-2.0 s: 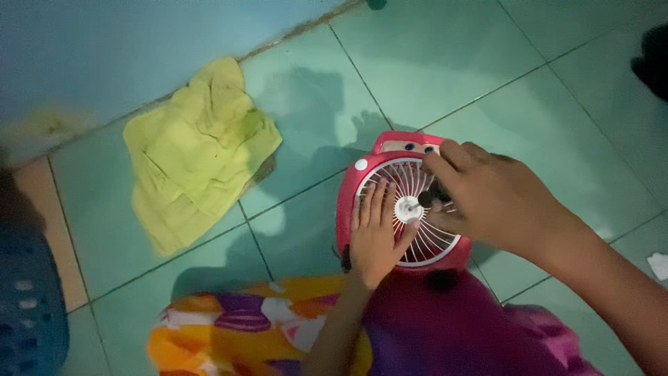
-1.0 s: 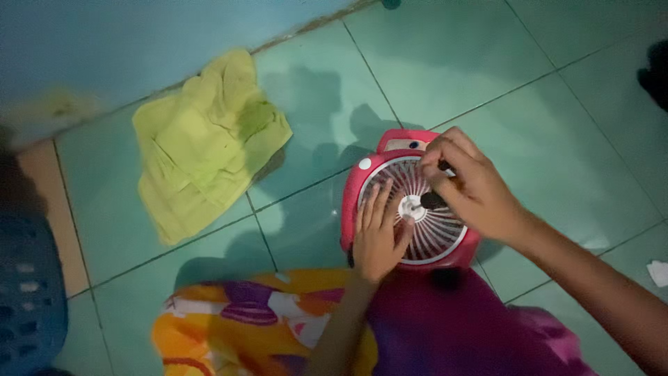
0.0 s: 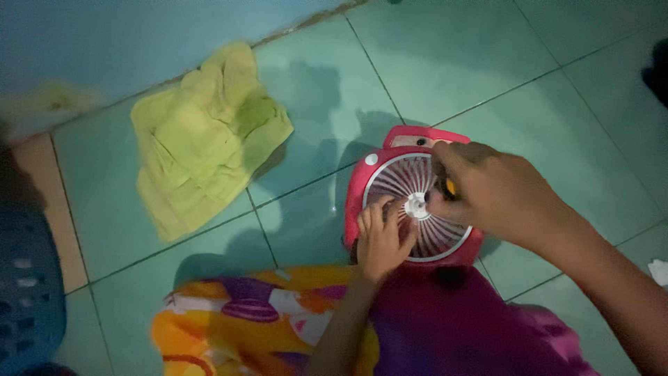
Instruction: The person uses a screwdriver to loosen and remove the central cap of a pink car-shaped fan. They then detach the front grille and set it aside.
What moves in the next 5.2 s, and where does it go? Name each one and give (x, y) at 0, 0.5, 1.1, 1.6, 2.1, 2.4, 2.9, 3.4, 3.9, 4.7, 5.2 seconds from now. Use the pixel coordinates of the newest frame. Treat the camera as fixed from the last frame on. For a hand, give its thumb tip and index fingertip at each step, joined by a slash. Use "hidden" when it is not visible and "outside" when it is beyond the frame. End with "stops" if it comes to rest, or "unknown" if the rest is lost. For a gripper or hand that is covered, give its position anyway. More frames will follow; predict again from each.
black and orange screwdriver: (446, 188) (443, 193) (447, 188) (443, 176) (433, 182) (437, 179) (453, 193) (439, 184) (447, 202) (459, 200) (460, 186)
left hand: (415, 223)/(401, 198) (417, 220)/(403, 183) (378, 200)/(350, 177) (368, 210)/(351, 189) (359, 215)/(345, 192) (381, 199)/(362, 174) (439, 224)/(405, 185) (437, 222)/(403, 182) (434, 220)/(401, 179) (429, 218)/(418, 186) (429, 218)/(418, 181)
right hand: (423, 193)/(430, 145) (424, 205)/(442, 159) (427, 200)/(439, 158) (427, 175)/(450, 151) (415, 183)/(433, 166) (423, 178)/(440, 155) (439, 200)/(439, 188) (435, 185)/(461, 160) (439, 207)/(437, 194) (460, 202)/(453, 191) (445, 190)/(460, 180)

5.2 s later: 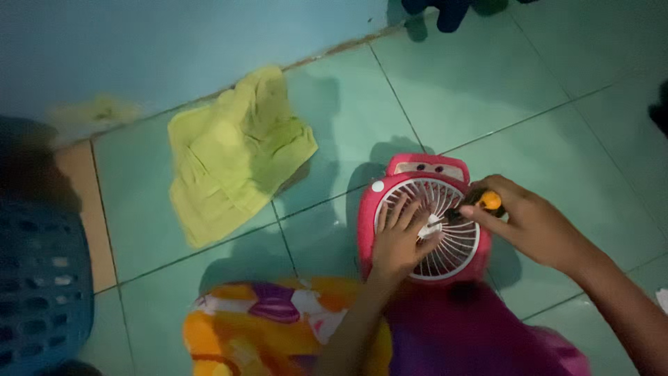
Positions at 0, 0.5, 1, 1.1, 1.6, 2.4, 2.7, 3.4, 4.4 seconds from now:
black and orange screwdriver: (473, 207) (467, 209) (453, 208) (452, 207) (453, 207) (452, 208) (452, 208) (450, 206) (447, 206)
left hand: (442, 237)/(432, 202) (440, 236)/(430, 204) (441, 237)/(430, 205) (440, 234)/(429, 204) (441, 235)/(430, 203) (437, 234)/(419, 206) stops
right hand: (459, 210)/(472, 202) (468, 216)/(480, 193) (452, 204)/(480, 190) (448, 204)/(483, 193) (443, 214)/(456, 177) (450, 201)/(467, 172) (448, 218)/(454, 187) (436, 216)/(441, 174) (442, 188)/(466, 183)

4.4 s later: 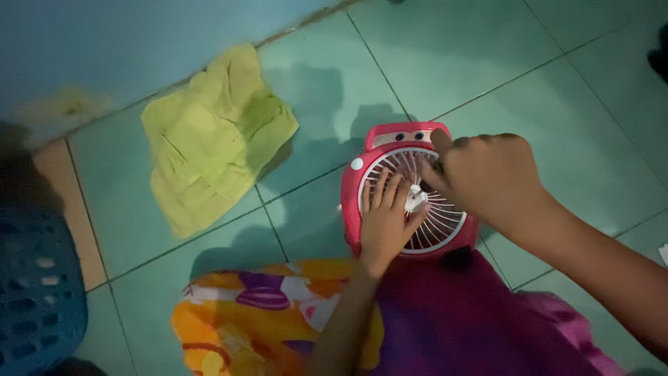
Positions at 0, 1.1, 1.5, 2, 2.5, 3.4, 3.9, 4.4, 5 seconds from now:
left hand: (428, 209)/(407, 180) (431, 213)/(407, 183) (430, 211)/(409, 182) (429, 212)/(411, 185) (426, 213)/(409, 186) (426, 212)/(409, 187) (426, 214)/(410, 188) (425, 214)/(403, 184) (424, 210)/(393, 174)
right hand: (425, 161)/(450, 154) (427, 172)/(447, 156) (423, 179)/(436, 147) (436, 165)/(461, 159) (417, 187)/(441, 154) (427, 177)/(449, 165) (429, 178)/(452, 153) (424, 196)/(436, 153) (432, 216)/(434, 160)

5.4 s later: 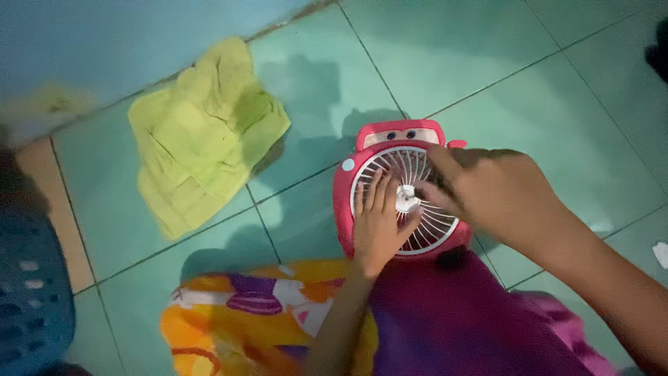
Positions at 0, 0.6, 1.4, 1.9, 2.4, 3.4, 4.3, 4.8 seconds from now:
black and orange screwdriver: (430, 188) (429, 193) (426, 183) (417, 192) (422, 189) (426, 183) (425, 188) (423, 204)
left hand: (421, 211)/(395, 178) (420, 210)/(398, 183) (422, 210)/(398, 178) (420, 216)/(408, 175) (422, 211)/(399, 179) (420, 210)/(398, 184) (421, 211)/(397, 175) (421, 214)/(399, 176)
right hand: (424, 193)/(437, 151) (418, 215)/(425, 160) (416, 176)/(425, 144) (418, 213)/(422, 176) (417, 199)/(424, 159) (428, 199)/(421, 148) (422, 207)/(422, 155) (423, 226)/(415, 179)

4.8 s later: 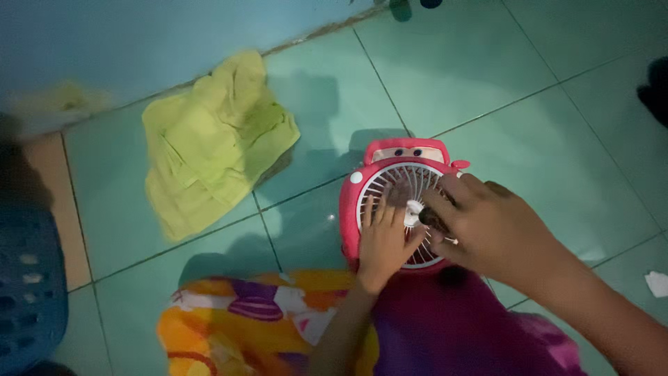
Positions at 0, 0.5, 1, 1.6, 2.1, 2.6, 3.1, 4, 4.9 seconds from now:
black and orange screwdriver: (430, 217) (441, 209) (435, 204) (438, 204) (432, 198) (442, 205) (439, 196) (439, 202) (429, 205)
right hand: (429, 239)/(423, 193) (441, 228)/(438, 186) (428, 218)/(432, 169) (451, 226)/(432, 179) (440, 191)/(440, 163) (448, 198)/(460, 181) (437, 196)/(441, 163) (433, 187)/(458, 186) (426, 224)/(414, 172)

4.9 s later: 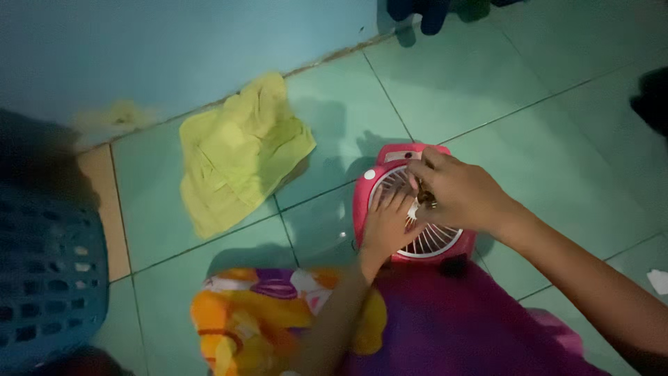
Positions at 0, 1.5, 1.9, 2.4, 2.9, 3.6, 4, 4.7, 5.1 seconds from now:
black and orange screwdriver: (425, 195) (425, 190) (426, 181) (430, 190) (429, 194) (433, 192) (439, 193) (432, 183) (425, 196)
left hand: (425, 223)/(414, 184) (427, 214)/(403, 185) (428, 216)/(412, 182) (427, 214)/(394, 176) (426, 215)/(405, 178) (425, 216)/(393, 179) (425, 215)/(393, 184) (424, 214)/(391, 188) (424, 214)/(391, 180)
right hand: (422, 212)/(411, 166) (421, 166)/(433, 161) (420, 202)/(417, 170) (425, 183)/(433, 158) (420, 177)/(435, 161) (431, 180)/(444, 163) (438, 182)/(454, 153) (424, 179)/(428, 156) (427, 181)/(429, 165)

